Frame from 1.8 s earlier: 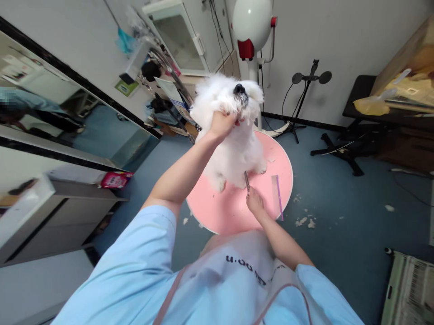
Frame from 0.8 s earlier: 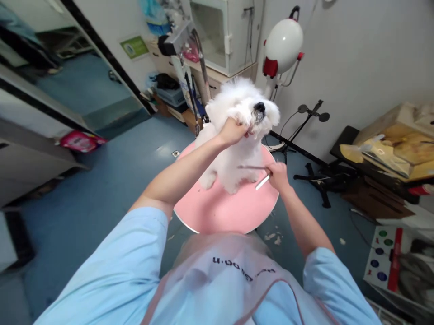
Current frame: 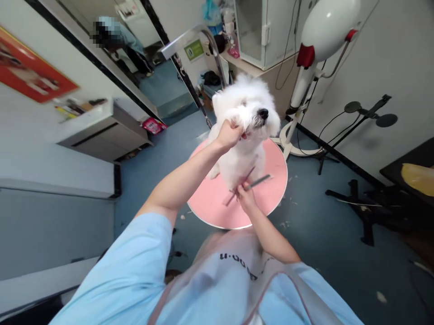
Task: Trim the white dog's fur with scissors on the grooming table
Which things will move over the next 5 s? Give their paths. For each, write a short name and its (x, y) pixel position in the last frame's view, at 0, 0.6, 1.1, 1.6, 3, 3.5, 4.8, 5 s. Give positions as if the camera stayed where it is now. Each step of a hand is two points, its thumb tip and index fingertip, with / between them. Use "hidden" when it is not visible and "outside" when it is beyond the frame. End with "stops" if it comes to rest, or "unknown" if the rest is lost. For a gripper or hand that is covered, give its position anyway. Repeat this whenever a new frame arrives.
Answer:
metal grooming scissors: (256, 182) (286, 192) (298, 198) (276, 186) (240, 175) (242, 176) (243, 175) (245, 174)
purple grooming comb: (240, 186) (273, 186) (288, 199) (272, 193) (268, 198) stops
fluffy white dog: (241, 135) (238, 138) (235, 140) (237, 144) (235, 141) (234, 143) (239, 142) (239, 143)
left hand: (246, 129)/(247, 130) (234, 125)/(229, 131) (233, 147)/(228, 149) (244, 124)/(240, 136) (269, 117)/(265, 130) (271, 117)/(265, 128) (289, 127)/(282, 133) (288, 127)/(281, 135)
right hand: (237, 184)/(240, 185) (264, 179)/(264, 186) (282, 198)/(284, 203) (269, 195)/(270, 199) (233, 184)/(238, 179) stops

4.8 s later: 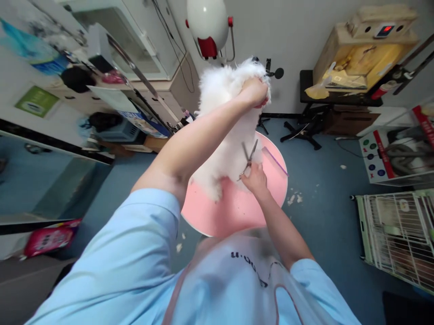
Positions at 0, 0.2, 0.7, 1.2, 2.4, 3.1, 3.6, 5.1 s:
fluffy white dog: (231, 134) (232, 134) (231, 132) (230, 134) (238, 131) (240, 131) stops
right hand: (245, 172)/(248, 165) (247, 173)/(247, 168) (241, 173)/(245, 168) (245, 171)/(245, 167) (250, 171)/(247, 167) (253, 173)/(250, 168) (253, 176)/(251, 169) (257, 166)/(252, 163)

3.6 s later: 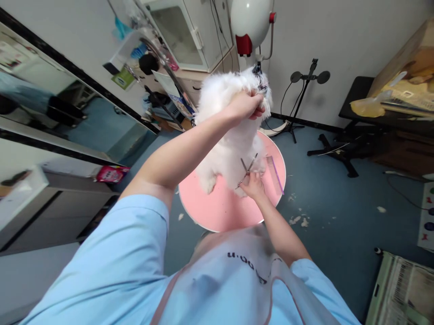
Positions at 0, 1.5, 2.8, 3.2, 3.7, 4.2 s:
metal grooming scissors: (247, 172) (247, 160) (250, 156) (253, 161) (242, 153) (246, 154)
right hand: (246, 182)/(248, 175) (251, 174)/(248, 169) (248, 172)/(248, 166) (245, 172)/(245, 167) (234, 162)/(237, 158) (237, 162)/(238, 159)

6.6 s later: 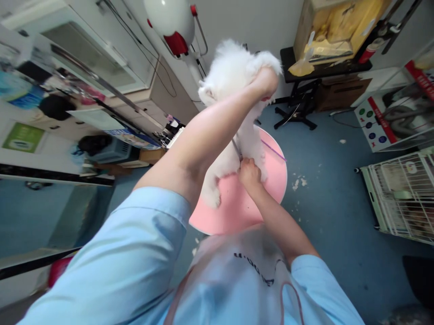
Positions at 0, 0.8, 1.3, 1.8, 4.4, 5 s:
metal grooming scissors: (239, 152) (267, 166) (279, 149) (264, 148) (244, 162) (244, 161)
purple grooming comb: (273, 152) (273, 152) (280, 142) (253, 147) (251, 122) (251, 122)
right hand: (242, 167)/(244, 163) (262, 175)/(261, 172) (286, 153)/(286, 155) (266, 136)/(264, 141) (253, 171)/(248, 169) (254, 167)/(248, 167)

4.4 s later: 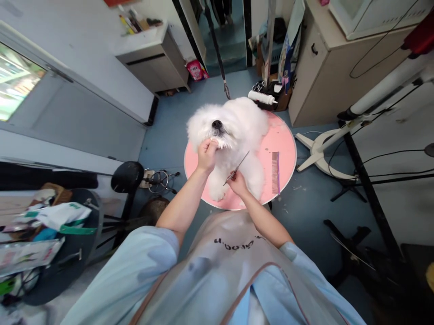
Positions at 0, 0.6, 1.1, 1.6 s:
metal grooming scissors: (236, 169) (237, 169) (243, 164) (244, 164)
right hand: (226, 178)/(229, 173) (229, 178)/(231, 173) (239, 180)/(240, 174) (241, 181)/(241, 173)

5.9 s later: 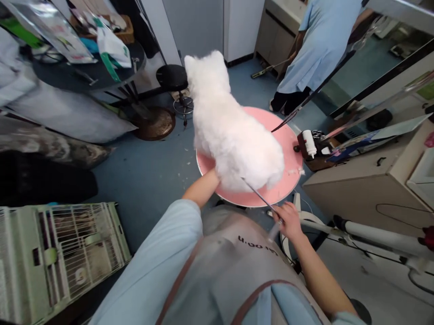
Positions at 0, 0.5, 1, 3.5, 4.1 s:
metal grooming scissors: (275, 229) (234, 211) (213, 220) (180, 130) (230, 122)
purple grooming comb: (260, 196) (233, 191) (207, 198) (190, 134) hidden
fluffy white dog: hidden hidden (229, 122) (257, 118) (261, 118)
right hand: (273, 214)/(270, 211) (245, 212)/(242, 207) (225, 211)/(222, 208) (182, 136)/(183, 136) (231, 113)/(232, 112)

